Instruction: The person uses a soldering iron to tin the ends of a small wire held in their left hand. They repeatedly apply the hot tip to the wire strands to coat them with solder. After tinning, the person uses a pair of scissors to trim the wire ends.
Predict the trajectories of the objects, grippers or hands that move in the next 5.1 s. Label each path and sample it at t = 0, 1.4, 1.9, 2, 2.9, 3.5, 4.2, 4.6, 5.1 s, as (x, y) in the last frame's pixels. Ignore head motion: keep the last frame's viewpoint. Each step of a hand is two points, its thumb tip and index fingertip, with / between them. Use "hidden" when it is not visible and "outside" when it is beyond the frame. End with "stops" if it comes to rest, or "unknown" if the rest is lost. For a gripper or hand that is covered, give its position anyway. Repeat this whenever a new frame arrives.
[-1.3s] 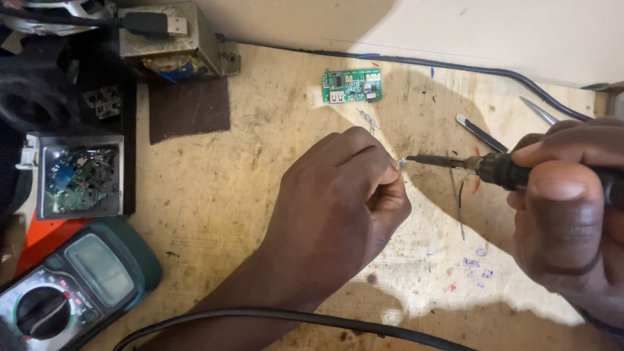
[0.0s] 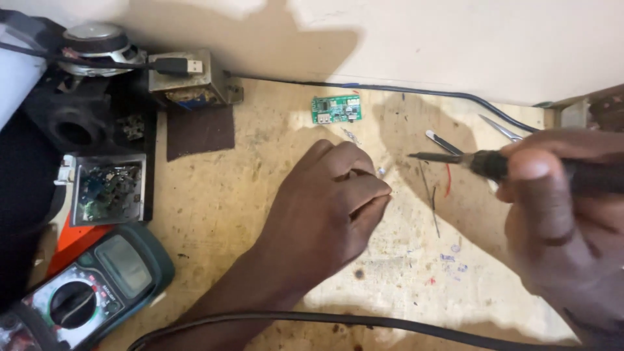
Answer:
black soldering iron: (507, 168) (502, 181) (496, 182) (496, 182) (495, 180) (501, 176) (499, 179) (511, 173) (523, 180)
small thin wire: (390, 194) (381, 174) stops
left hand: (385, 194)/(382, 202) (362, 182)/(369, 182) (360, 186)/(361, 191) (357, 185)/(354, 200) (364, 184)/(354, 204) (363, 186)/(369, 186) (364, 182)/(359, 198) (361, 184)/(372, 181) (364, 183)/(364, 192)
right hand: (527, 145)/(499, 167) (471, 173)/(479, 173) (468, 174)/(475, 167) (466, 175)/(475, 165) (472, 170)/(475, 173) (474, 162)/(474, 160) (468, 166)/(470, 166) (490, 160)/(475, 173) (497, 162)/(481, 193)

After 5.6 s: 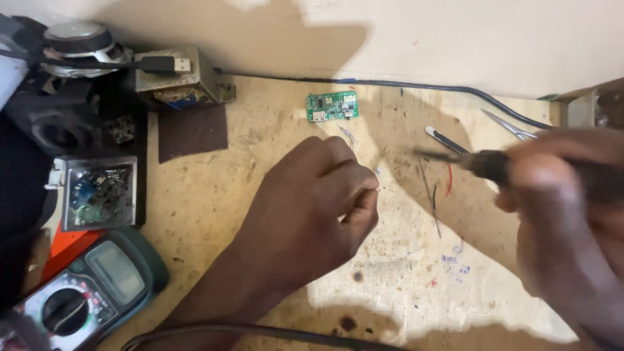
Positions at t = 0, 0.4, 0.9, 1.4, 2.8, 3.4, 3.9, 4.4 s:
black soldering iron: (517, 171) (537, 170) (506, 150) (480, 156) (532, 123) (474, 147) (468, 152) (476, 142)
small thin wire: (377, 187) (384, 197) (389, 189) (399, 189) (378, 171) (411, 178) (418, 186) (391, 179)
left hand: (361, 196)/(367, 195) (377, 192)/(365, 201) (369, 181)/(371, 192) (379, 187)/(386, 196) (369, 172)/(365, 179) (390, 169)/(393, 182) (406, 181)/(402, 186) (365, 181)/(361, 200)
right hand: (538, 163)/(512, 154) (539, 167)/(517, 159) (466, 176)/(458, 143) (433, 190)/(433, 190) (524, 191)/(484, 112) (437, 185)/(429, 166) (426, 191)/(429, 176) (454, 188)/(443, 164)

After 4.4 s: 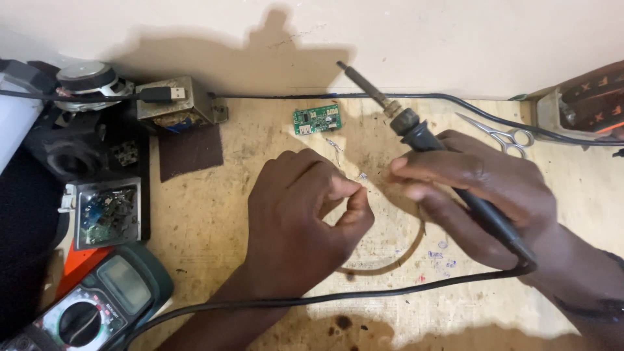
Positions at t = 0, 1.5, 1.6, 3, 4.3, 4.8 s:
black soldering iron: (434, 151) (472, 170) (471, 171) (467, 177) (466, 179) (462, 180)
small thin wire: (364, 188) (355, 183) stops
right hand: (419, 193)/(408, 172) (447, 178)/(455, 151) (446, 179)/(458, 150) (434, 182)/(450, 155) (432, 175)/(442, 184) (428, 172)/(444, 195)

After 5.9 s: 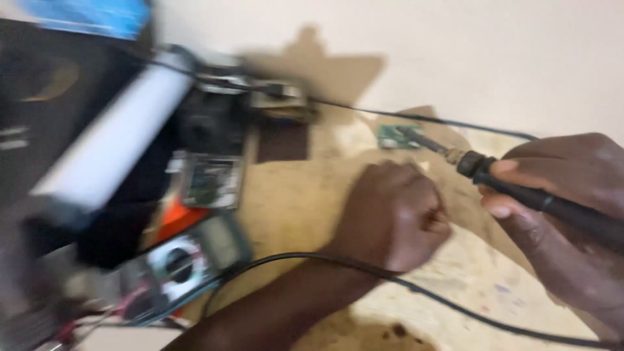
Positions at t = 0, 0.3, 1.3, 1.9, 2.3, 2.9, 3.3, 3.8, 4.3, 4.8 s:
black soldering iron: (517, 191) (304, 171) (206, 158) stops
small thin wire: hidden hidden hidden (503, 168) (498, 176) (515, 163) (520, 171) (520, 176) stops
small steel scissors: (573, 183) (573, 183) (573, 183) (544, 156) (526, 138) (476, 197) (490, 212) stops
left hand: (430, 217)/(431, 216) (394, 219)/(389, 207) (450, 199)/(448, 211) (499, 176)/(501, 181) (489, 176)/(484, 179) (505, 181)/(497, 172) (506, 188)/(506, 180) (508, 188)/(506, 183) (502, 190)/(500, 187) (505, 195)/(501, 193)
right hand: (498, 208)/(497, 171) (260, 196)/(267, 168) (502, 149)/(455, 106) (578, 184)/(593, 188) (571, 175)/(569, 168) (553, 244)/(511, 195) (545, 255)/(517, 208) (550, 255)/(516, 207) (540, 252)/(509, 211) (548, 248)/(512, 208)

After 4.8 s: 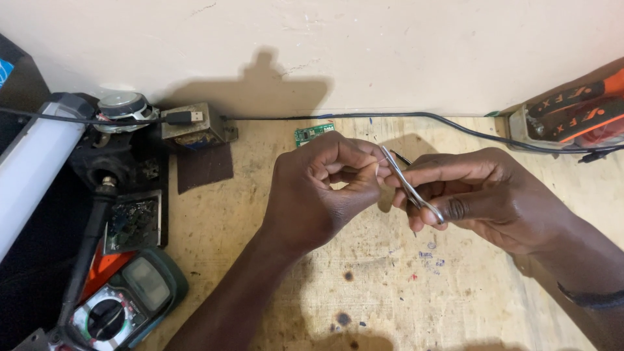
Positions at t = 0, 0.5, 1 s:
small steel scissors: (410, 187) (409, 186) (429, 161)
right hand: (428, 216)/(396, 187) (427, 215)/(399, 184) (452, 182)/(419, 158)

